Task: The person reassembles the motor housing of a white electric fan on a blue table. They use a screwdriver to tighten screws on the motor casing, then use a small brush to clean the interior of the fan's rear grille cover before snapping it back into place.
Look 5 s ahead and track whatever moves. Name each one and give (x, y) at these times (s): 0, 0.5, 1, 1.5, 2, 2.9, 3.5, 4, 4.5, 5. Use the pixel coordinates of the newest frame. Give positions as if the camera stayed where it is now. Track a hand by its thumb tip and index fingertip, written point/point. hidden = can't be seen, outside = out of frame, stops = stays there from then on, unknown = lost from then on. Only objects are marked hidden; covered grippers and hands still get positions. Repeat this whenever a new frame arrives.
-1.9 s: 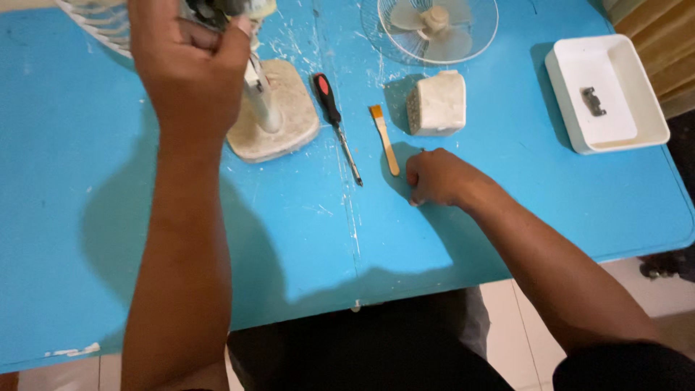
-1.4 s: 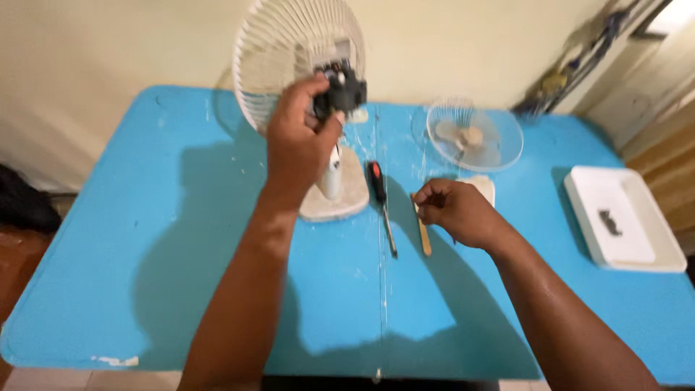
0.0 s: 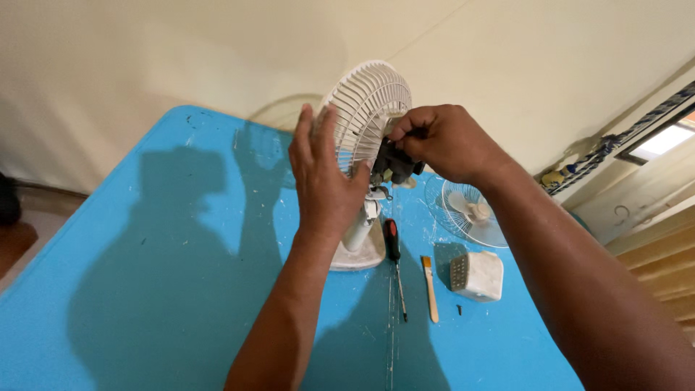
left hand: (364, 166)/(332, 108) (365, 169)/(357, 117) (363, 165)/(354, 116) (361, 167)/(359, 122) stops
right hand: (405, 147)/(394, 140) (397, 151)/(389, 143) (400, 148)/(388, 141) (398, 150)/(385, 145) (394, 150)/(386, 148) (393, 149)/(390, 146) (391, 151)/(398, 151) (387, 148)/(390, 145) (384, 147)/(391, 144) (390, 149)/(389, 145)

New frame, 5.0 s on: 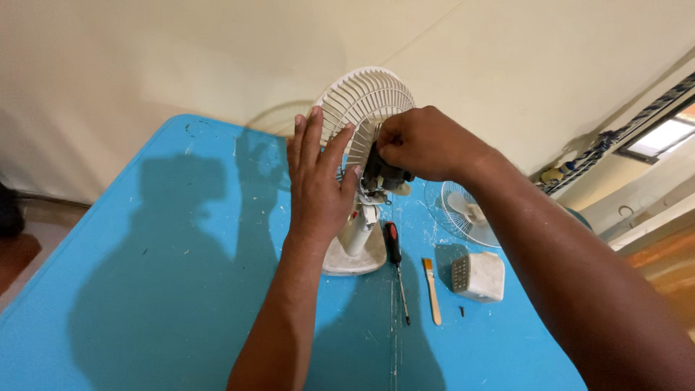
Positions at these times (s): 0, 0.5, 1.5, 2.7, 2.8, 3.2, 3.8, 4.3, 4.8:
black and red screwdriver: (397, 267) (397, 267) (397, 267) (397, 267) (397, 267) (397, 267) (414, 256) (512, 94) (429, 62)
left hand: (358, 169)/(353, 128) (357, 169)/(352, 128) (357, 169)/(354, 128) (360, 171)/(355, 128) (362, 172)/(355, 129) (368, 178)/(358, 134) stops
right hand: (385, 152)/(384, 148) (388, 149)/(388, 147) (383, 153)/(388, 150) (377, 154)/(387, 153) (377, 153)/(389, 153) (405, 254)/(417, 253) (410, 271)/(415, 280) (483, 122)/(485, 111) (410, 95)/(413, 85)

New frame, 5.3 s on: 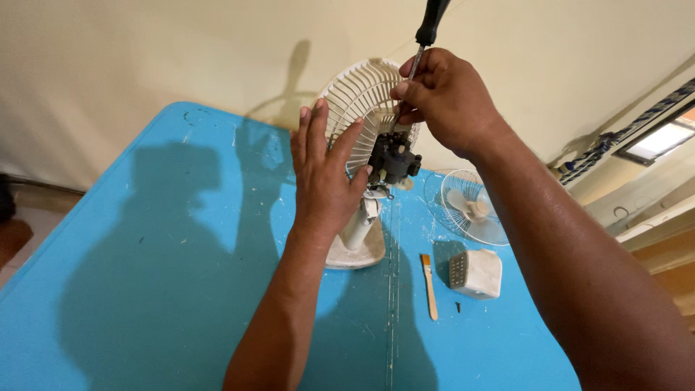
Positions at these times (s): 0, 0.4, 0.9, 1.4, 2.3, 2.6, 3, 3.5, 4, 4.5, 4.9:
right hand: (400, 84)/(406, 75) (401, 85)/(400, 74) (396, 89)/(407, 86) (403, 89)/(400, 85) (395, 98)/(400, 100) (402, 100)/(393, 92) (391, 101)/(395, 104) (400, 105)/(396, 105) (393, 109)/(388, 95) (391, 108)/(393, 106) (399, 101)/(396, 104)

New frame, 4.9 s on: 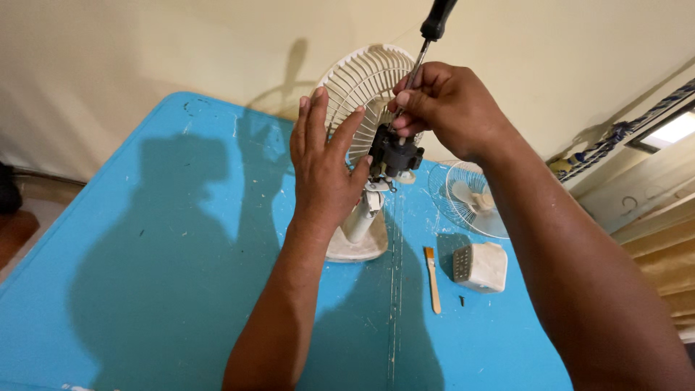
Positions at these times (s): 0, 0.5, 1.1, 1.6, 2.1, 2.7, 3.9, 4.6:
white electric desk fan: (368, 148) (366, 145) (365, 148) (366, 148) (365, 147) (367, 147) (381, 154) (393, 150)
black and red screwdriver: (427, 43) (416, 42) (423, 46) (421, 48) (419, 50) (421, 53) (420, 249) (447, 271)
left hand: (366, 159)/(360, 112) (364, 160)/(358, 111) (365, 160)/(359, 112) (364, 160)/(357, 111) (365, 160)/(358, 111) (365, 160)/(358, 112) (373, 164)/(365, 121) (462, 255)/(465, 234)
right hand: (404, 91)/(400, 94) (403, 93)/(395, 89) (391, 95)/(394, 96) (396, 97)/(401, 99) (394, 96)/(398, 99) (393, 99)/(401, 103) (399, 278)/(400, 287) (411, 284)/(416, 287)

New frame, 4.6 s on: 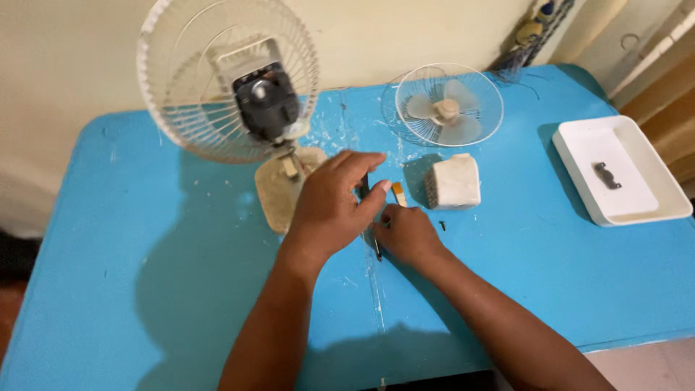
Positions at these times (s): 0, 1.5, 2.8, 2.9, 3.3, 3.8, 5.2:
black and red screwdriver: (369, 214) (354, 156) stops
small wooden brush: (400, 197) (400, 197) (392, 179) (379, 191) (369, 195) (366, 195) (365, 204)
white vented motor cover: (453, 182) (343, 188) (347, 182) (352, 186) (352, 191) (354, 197) (357, 202)
left hand: (384, 188)/(380, 162) (310, 185)/(340, 171) (311, 188)/(346, 182) (311, 190)/(348, 187) stops
right hand: (376, 225)/(386, 224) (404, 183)/(409, 182) (404, 183)/(409, 178) (389, 197)/(390, 189) (377, 206)/(375, 195) (373, 208)/(373, 194) (366, 215)/(366, 200)

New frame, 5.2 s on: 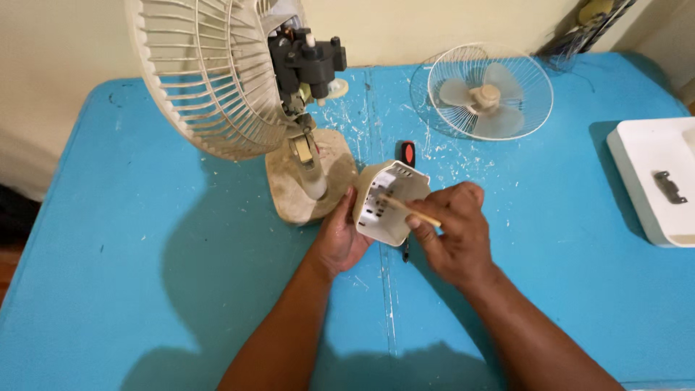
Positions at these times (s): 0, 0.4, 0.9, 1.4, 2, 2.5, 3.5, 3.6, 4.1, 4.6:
small wooden brush: (408, 210) (399, 222) (407, 217) (407, 211) (415, 199) (412, 197) (414, 189) (418, 191) (416, 198) (408, 209)
right hand: (407, 221)/(408, 204) (400, 227)/(403, 216) (410, 219)/(413, 214) (410, 219)/(414, 210) (420, 207)/(423, 197) (417, 209)/(419, 199) (425, 211)/(421, 194) (422, 208)/(424, 193) (424, 214)/(422, 203) (413, 222)/(410, 209)

